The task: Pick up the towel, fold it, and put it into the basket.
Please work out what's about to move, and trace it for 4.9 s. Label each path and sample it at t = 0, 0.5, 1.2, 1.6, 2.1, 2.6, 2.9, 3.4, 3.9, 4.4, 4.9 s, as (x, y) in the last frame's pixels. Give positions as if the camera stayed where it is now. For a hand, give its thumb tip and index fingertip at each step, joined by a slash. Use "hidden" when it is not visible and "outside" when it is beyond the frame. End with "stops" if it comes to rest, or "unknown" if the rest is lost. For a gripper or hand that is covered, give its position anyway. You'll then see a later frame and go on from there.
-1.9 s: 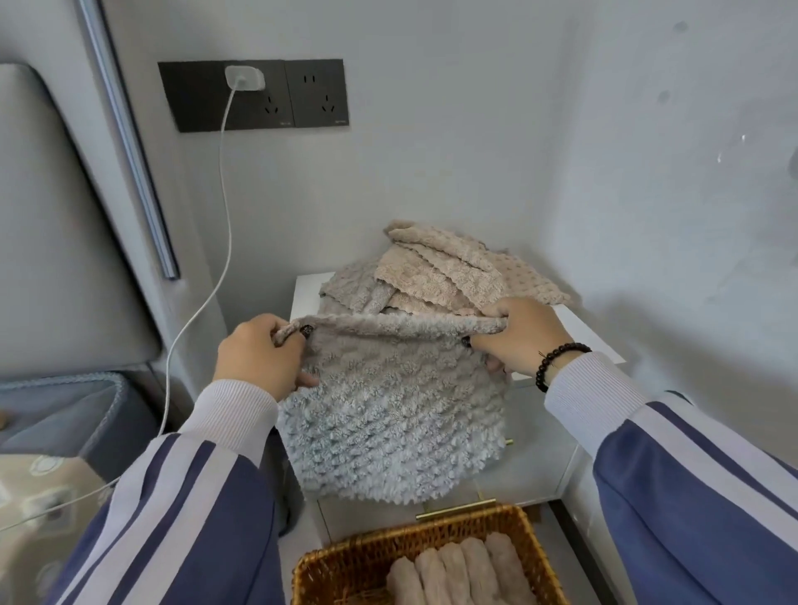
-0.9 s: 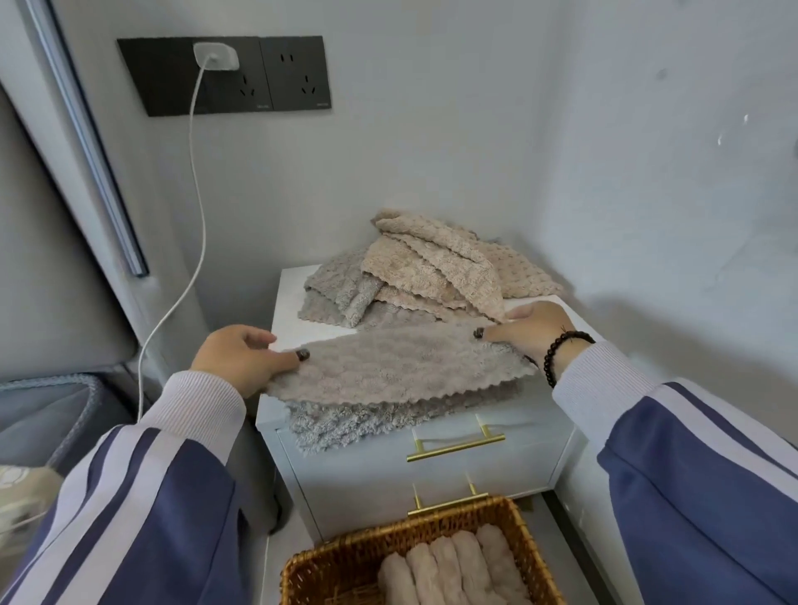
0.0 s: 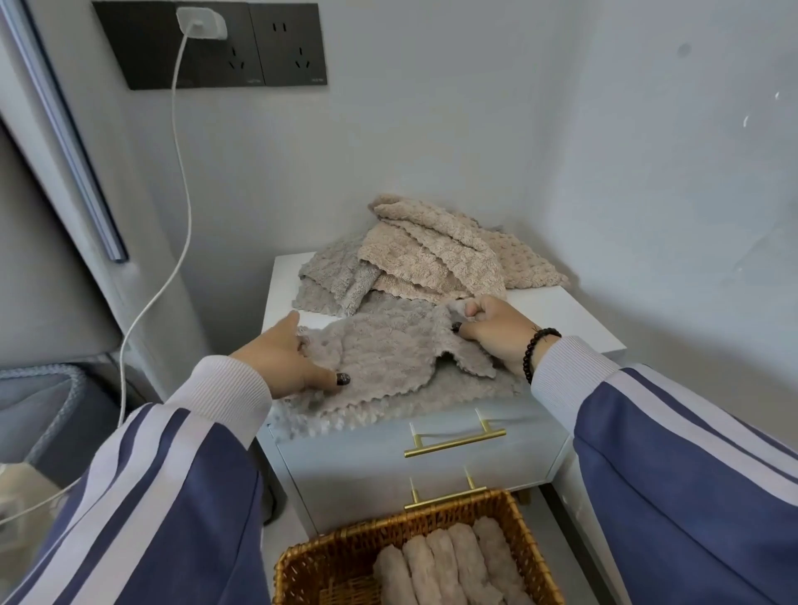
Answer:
grey textured towel: (389, 364) (392, 360) (389, 362) (391, 366) (382, 365) (388, 365) (392, 364) (406, 373) (450, 441) (446, 518) (453, 523)
left hand: (349, 380)/(298, 310) (302, 368)/(321, 308) (298, 382)/(316, 319) (300, 387)/(291, 315) (345, 323)/(350, 298) (341, 337)/(334, 315) (324, 344)/(321, 318) (334, 368)/(316, 362) (331, 417)/(337, 401) (301, 471)/(326, 468) (417, 445)/(447, 447)
right hand: (462, 331)/(471, 318) (479, 331)/(473, 297) (489, 357)/(472, 315) (487, 360)/(479, 306) (408, 335)/(388, 305) (436, 326)/(442, 301) (459, 321)/(442, 308) (483, 345)/(493, 315) (590, 391)/(577, 383) (597, 406)/(602, 402) (495, 484)/(498, 480)

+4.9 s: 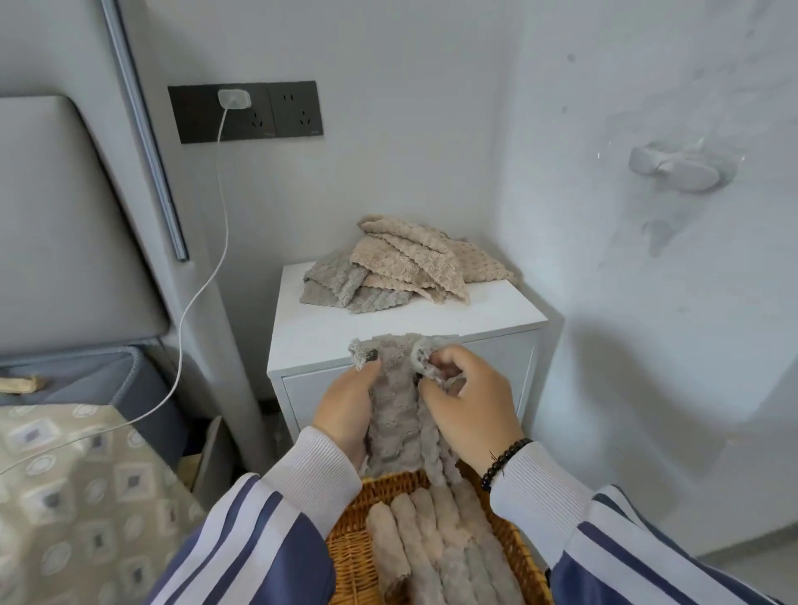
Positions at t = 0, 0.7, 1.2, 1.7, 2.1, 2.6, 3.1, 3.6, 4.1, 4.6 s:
grey textured towel: (401, 402) (401, 376) (376, 377) (403, 434) (388, 376) (416, 397) (416, 376) (404, 420) (405, 490) (401, 533)
left hand: (380, 360)/(402, 366) (380, 337)/(399, 353) (337, 330)/(353, 342) (390, 420)/(381, 413) (360, 362)/(365, 359) (373, 411)/(387, 389) (357, 399)/(378, 345) (340, 368)/(368, 384) (383, 500)/(386, 425) (366, 523)/(364, 505)
right hand: (425, 375)/(423, 368) (408, 380)/(372, 359) (391, 360)/(395, 349) (403, 398)/(406, 363) (398, 385)/(408, 374) (445, 395)/(442, 383) (468, 386)/(433, 334) (438, 369)/(436, 392) (412, 526)/(393, 457) (395, 548)/(406, 511)

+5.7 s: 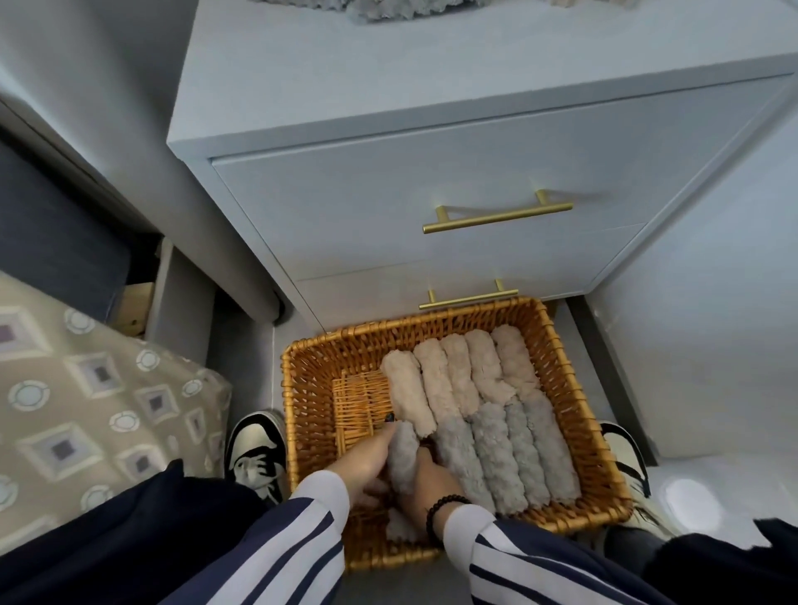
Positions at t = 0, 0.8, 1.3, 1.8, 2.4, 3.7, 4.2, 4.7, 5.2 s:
grey textured towel: (403, 472) (421, 466) (417, 490) (418, 486) (431, 481) (430, 442) stops
left hand: (394, 419)/(392, 439) (423, 406)/(404, 361) (375, 432)/(417, 453) (359, 398)/(388, 408) (396, 370)/(409, 377) (421, 306)/(452, 338) (254, 43)/(388, 84) outside outside
right hand: (395, 482)/(412, 453) (430, 492)/(449, 455) (411, 454)/(408, 413) (403, 494)/(403, 440) (414, 486)/(402, 452) (615, 313)/(580, 320) (696, 164)/(646, 154) outside outside

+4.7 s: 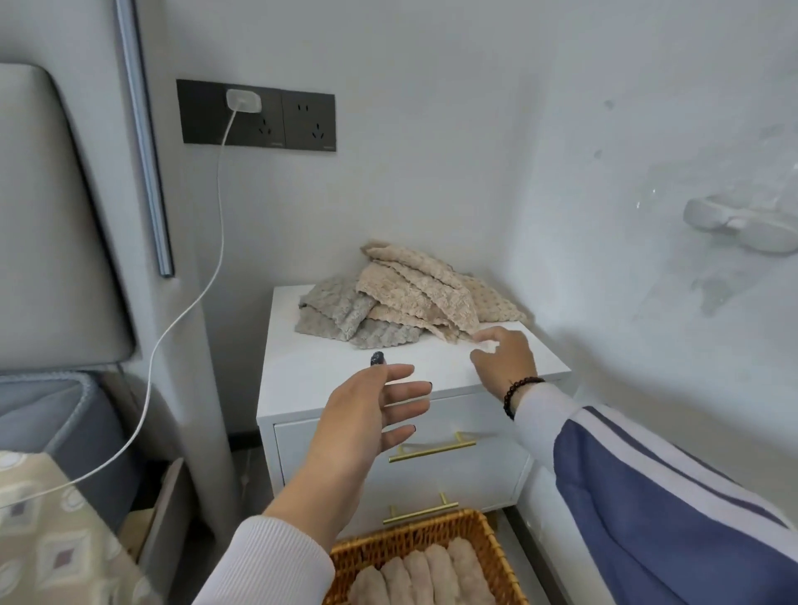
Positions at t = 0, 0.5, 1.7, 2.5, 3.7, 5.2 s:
beige textured towel: (419, 288) (418, 291) (415, 436) (417, 427) (453, 457) (471, 452)
left hand: (381, 369)/(416, 371) (366, 364)/(403, 370) (417, 431)/(424, 398) (383, 386)/(399, 387) (364, 477)/(395, 450) (395, 424)/(381, 398)
right hand: (477, 353)/(471, 339) (463, 346)/(474, 321) (461, 376)/(454, 393) (490, 406)/(501, 417) (469, 392)/(471, 392) (553, 457)/(548, 417)

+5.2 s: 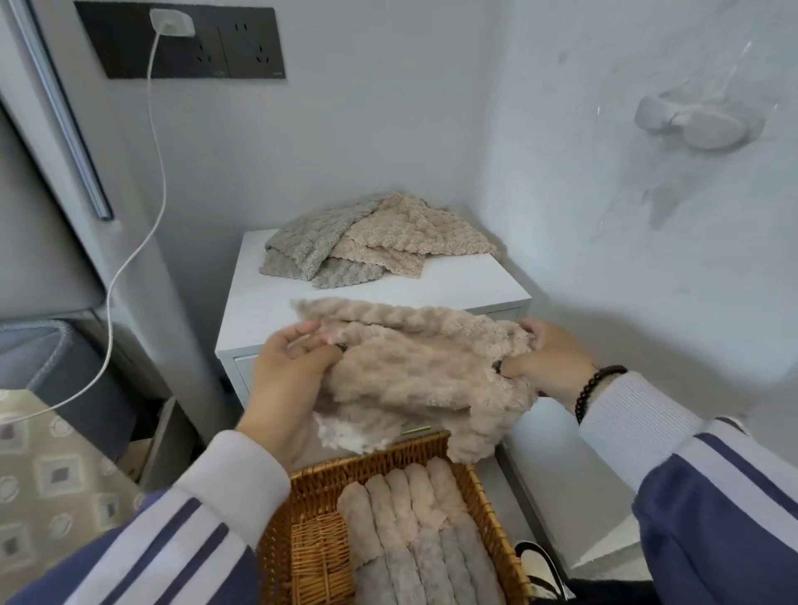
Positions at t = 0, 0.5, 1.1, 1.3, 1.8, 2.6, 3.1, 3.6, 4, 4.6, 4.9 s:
beige textured towel: (418, 374) (414, 441) (385, 390) (399, 417) (392, 403) (382, 374) (365, 350) (375, 369) (355, 368) (352, 355) (344, 346)
left hand: (337, 350)/(323, 326) (327, 401)/(329, 379) (270, 354)/(277, 335) (306, 389)/(312, 392) (275, 371)/(295, 367) (248, 351)/(276, 329) (216, 326)/(232, 313) (238, 340)/(243, 327) (232, 318)/(242, 328) (214, 308)/(218, 310) (224, 301)/(228, 299)
right hand: (493, 375)/(495, 340) (495, 390)/(504, 375) (510, 337)/(490, 317) (495, 363)/(490, 354) (501, 360)/(497, 361) (513, 324)/(489, 328) (500, 293)/(500, 281) (498, 313)/(498, 303) (464, 309)/(472, 317) (471, 301)/(467, 304) (451, 308)/(450, 285)

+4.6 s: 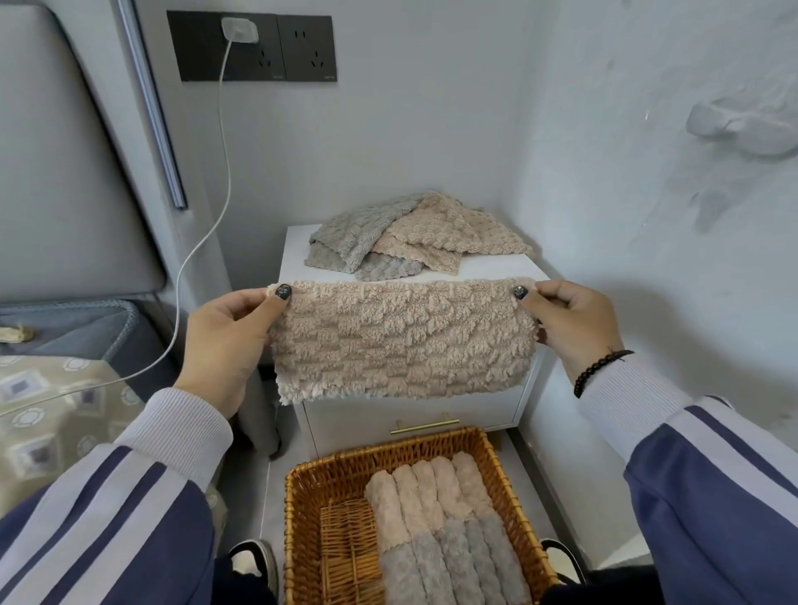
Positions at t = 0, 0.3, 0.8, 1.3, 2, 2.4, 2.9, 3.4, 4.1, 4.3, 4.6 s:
beige textured towel: (404, 341) (392, 333) (390, 306) (377, 307) (377, 308) (384, 308) (400, 340) (443, 374) (422, 366) (418, 367) (412, 375)
left hand: (281, 291)/(285, 293) (286, 286)/(287, 285) (306, 294)/(310, 272) (328, 275)/(324, 250) (323, 288)/(313, 273) (321, 308)/(308, 308) (318, 315)/(329, 320) (366, 320)/(368, 334) (395, 315)/(427, 333) (390, 307)/(419, 328) (383, 316)/(418, 332)
right hand: (516, 295)/(514, 297) (494, 302)/(493, 281) (475, 283)/(475, 272) (426, 257)/(418, 235) (422, 279)/(434, 270) (451, 278)/(456, 254) (488, 293)/(502, 274) (509, 306)/(524, 315) (423, 336)/(423, 294) (415, 340)/(406, 295) (397, 343)/(415, 320)

